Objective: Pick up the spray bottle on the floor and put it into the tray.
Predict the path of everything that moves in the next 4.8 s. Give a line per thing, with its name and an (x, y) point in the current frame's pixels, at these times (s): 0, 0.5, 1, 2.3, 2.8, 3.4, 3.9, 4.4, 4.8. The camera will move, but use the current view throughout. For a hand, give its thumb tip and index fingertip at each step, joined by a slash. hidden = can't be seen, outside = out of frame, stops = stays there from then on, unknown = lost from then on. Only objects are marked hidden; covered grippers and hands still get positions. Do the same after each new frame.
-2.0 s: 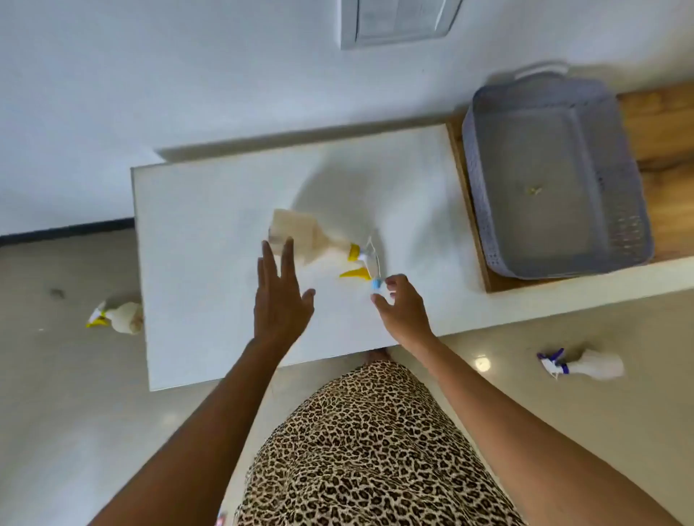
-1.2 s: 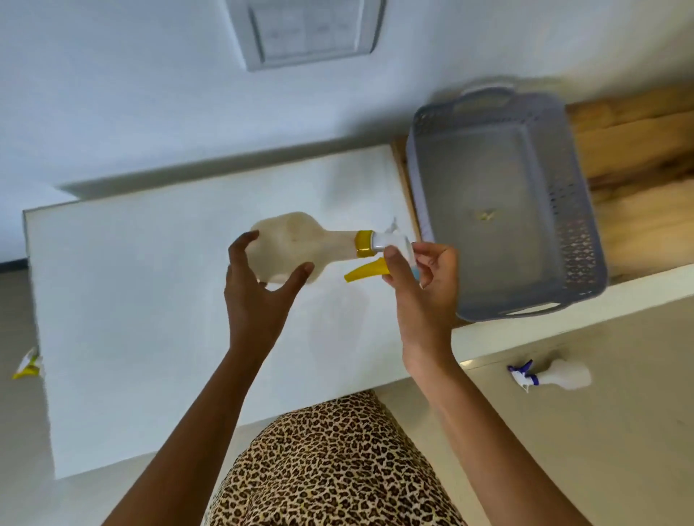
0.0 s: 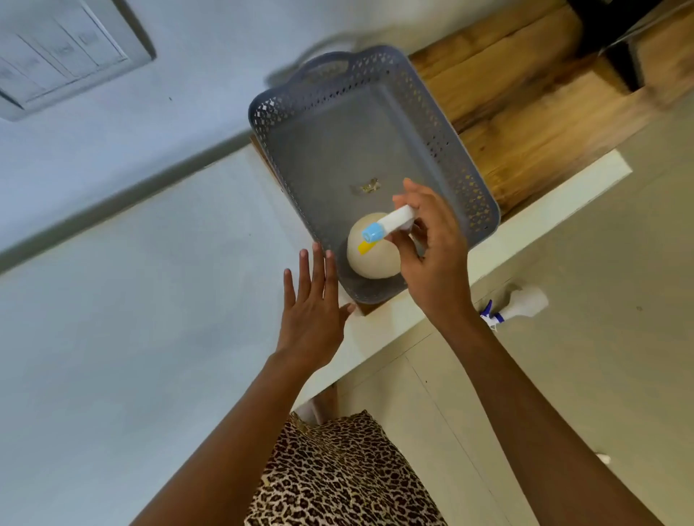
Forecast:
cream spray bottle with yellow trigger and light blue nozzle: (375, 244) (394, 246) stops
white spray bottle with purple-blue trigger and collar: (520, 305) (520, 305) (520, 305) (528, 302) (629, 295) (648, 146) (373, 163) (357, 182) (352, 175)
left hand: (352, 296)/(323, 250) (373, 337)/(356, 292) (498, 347)/(506, 314) (477, 315)/(481, 296) (570, 308)/(583, 282) (502, 327)/(513, 273) (370, 364)/(364, 312) (348, 360)/(342, 308) (398, 342)/(398, 287)
right hand: (386, 231)/(398, 200) (425, 262)/(476, 207) (560, 349)/(567, 326) (514, 317)/(506, 308) (641, 298)/(658, 283) outside (399, 145)/(385, 123) (381, 164)/(360, 145) (451, 145)/(432, 91)

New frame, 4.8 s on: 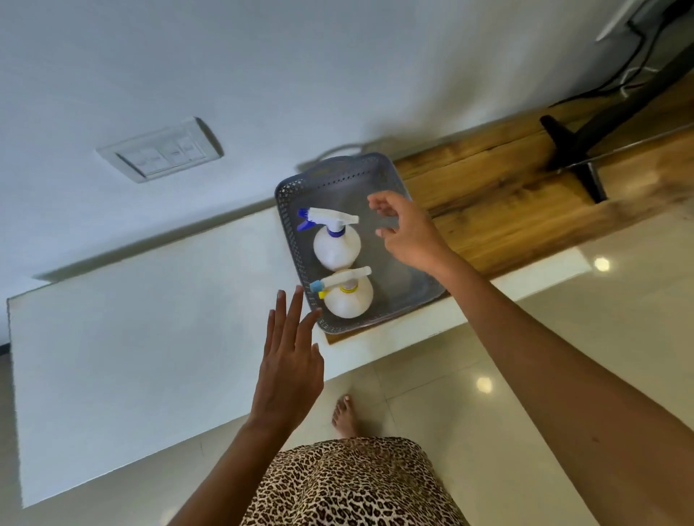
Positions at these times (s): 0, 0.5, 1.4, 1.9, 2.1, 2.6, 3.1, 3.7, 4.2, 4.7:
white spray bottle with white trigger and yellow collar: outside outside outside outside outside outside outside (390, 309) (335, 125) (320, 179)
left hand: (315, 351)/(320, 314) (535, 483)/(568, 447) outside (532, 525)/(547, 514) outside outside outside (426, 311)/(396, 266) (313, 190)/(264, 132) (295, 199)/(257, 164)
right hand: (379, 231)/(369, 198) outside/(693, 435) outside outside outside outside outside (372, 286)/(402, 240) (346, 90)/(339, 72) (323, 165)/(314, 155)

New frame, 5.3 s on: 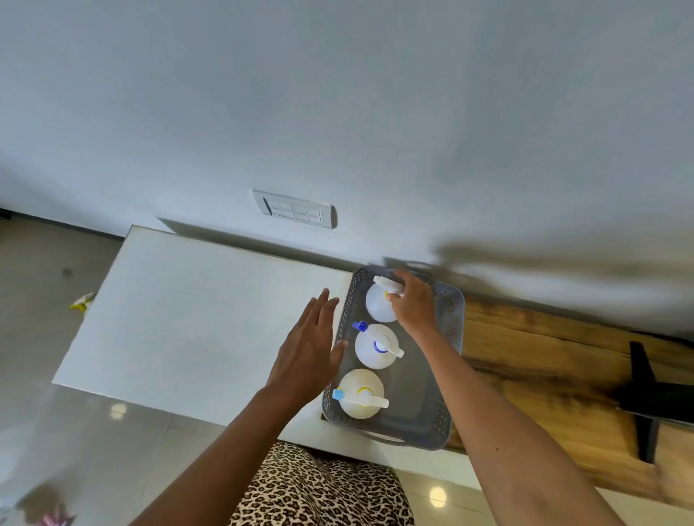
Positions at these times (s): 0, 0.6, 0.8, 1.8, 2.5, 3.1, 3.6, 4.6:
cream spray bottle with yellow trigger and yellow nozzle: (85, 303) (85, 303) (85, 303) (85, 303) (85, 303) (92, 316) outside outside
left hand: (345, 336)/(334, 290) (86, 407)/(42, 352) outside outside (25, 328)/(18, 319) (62, 328)/(58, 323) outside outside
right hand: (391, 295)/(393, 273) (201, 327)/(195, 302) (29, 386)/(19, 356) outside (52, 308)/(65, 304) (74, 310)/(86, 302) outside outside

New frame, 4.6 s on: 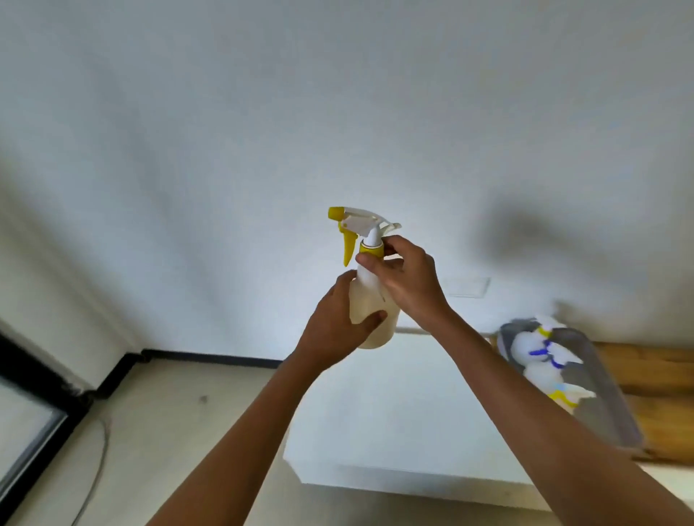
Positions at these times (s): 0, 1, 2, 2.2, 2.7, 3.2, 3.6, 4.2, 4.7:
cream spray bottle with yellow trigger and yellow nozzle: (372, 298) (617, 286) (584, 336) (581, 339) (578, 344) stops
left hand: (392, 305)/(370, 268) (618, 284)/(596, 264) (591, 309)/(574, 295) (592, 311)/(575, 297) (593, 313)/(572, 299) (583, 310)/(561, 293) (530, 338)/(502, 318) outside outside
right hand: (366, 254)/(375, 247) (644, 254)/(650, 245) (597, 326)/(602, 324) (593, 330)/(599, 327) (590, 334)/(589, 327) (596, 300)/(593, 299) (537, 294)/(533, 294) outside outside

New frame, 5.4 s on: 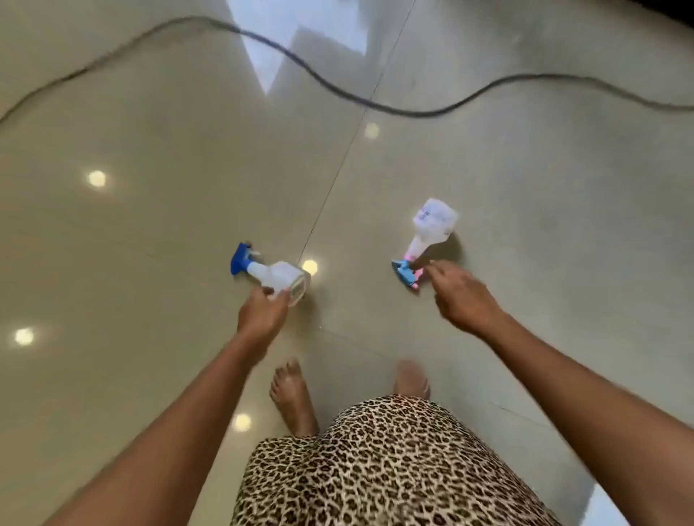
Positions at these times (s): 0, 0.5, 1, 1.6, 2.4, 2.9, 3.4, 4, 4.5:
clear spray bottle with pink and light blue head: (429, 230) (436, 224) (428, 232) (489, 257) hidden hidden hidden hidden outside
white spray bottle with large blue head: (278, 277) (275, 281) (288, 284) (339, 278) hidden hidden hidden hidden hidden
left hand: (282, 283)/(272, 288) (257, 255)/(249, 264) (267, 254)/(261, 261) (297, 179)/(298, 188) unknown
right hand: (442, 285)/(425, 263) (419, 266)/(405, 238) (398, 255)/(398, 245) (489, 176)/(501, 169) unknown

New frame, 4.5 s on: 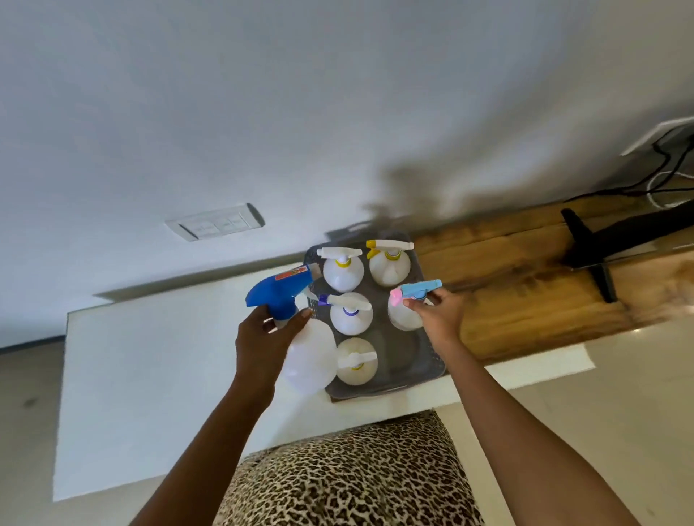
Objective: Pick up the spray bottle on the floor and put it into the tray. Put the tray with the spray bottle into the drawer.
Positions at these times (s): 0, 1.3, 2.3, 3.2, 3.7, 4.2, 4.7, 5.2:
cream spray bottle with yellow trigger and light blue nozzle: (356, 361) (356, 361) (356, 361) (356, 361) (356, 361) (356, 361) (355, 362) (377, 365)
white spray bottle with purple-blue trigger and collar: (351, 313) (351, 313) (351, 313) (351, 313) (351, 313) (351, 313) (350, 313) (334, 322)
white spray bottle with white trigger and yellow collar: (343, 270) (343, 270) (343, 270) (343, 270) (343, 270) (343, 270) (338, 271) (291, 288)
cream spray bottle with yellow trigger and yellow nozzle: (389, 265) (389, 265) (389, 265) (389, 265) (389, 265) (389, 265) (385, 260) (328, 243)
clear spray bottle with pink and light blue head: (408, 308) (402, 304) (402, 304) (402, 304) (402, 304) (402, 304) (399, 301) (373, 273)
white spray bottle with large blue head: (306, 347) (335, 368) (413, 351) (406, 350) (403, 350) (403, 350) (404, 347) (411, 314)
grey perforated plastic tray: (375, 317) (375, 317) (375, 317) (375, 317) (375, 317) (370, 313) (367, 311) (348, 304)
left hand: (303, 309)/(285, 298) (331, 339)/(303, 326) (339, 394)/(339, 377) (338, 375)/(344, 360) (315, 254)/(318, 260) (345, 230)/(344, 234) (336, 242)/(345, 242) (272, 258)/(276, 258)
right hand: (405, 300)/(420, 290) (353, 342)/(363, 320) (428, 349)/(422, 328) (424, 364)/(421, 328) (414, 378)/(431, 380) (385, 384)/(390, 382) (393, 383)/(399, 381) (422, 354)/(428, 346)

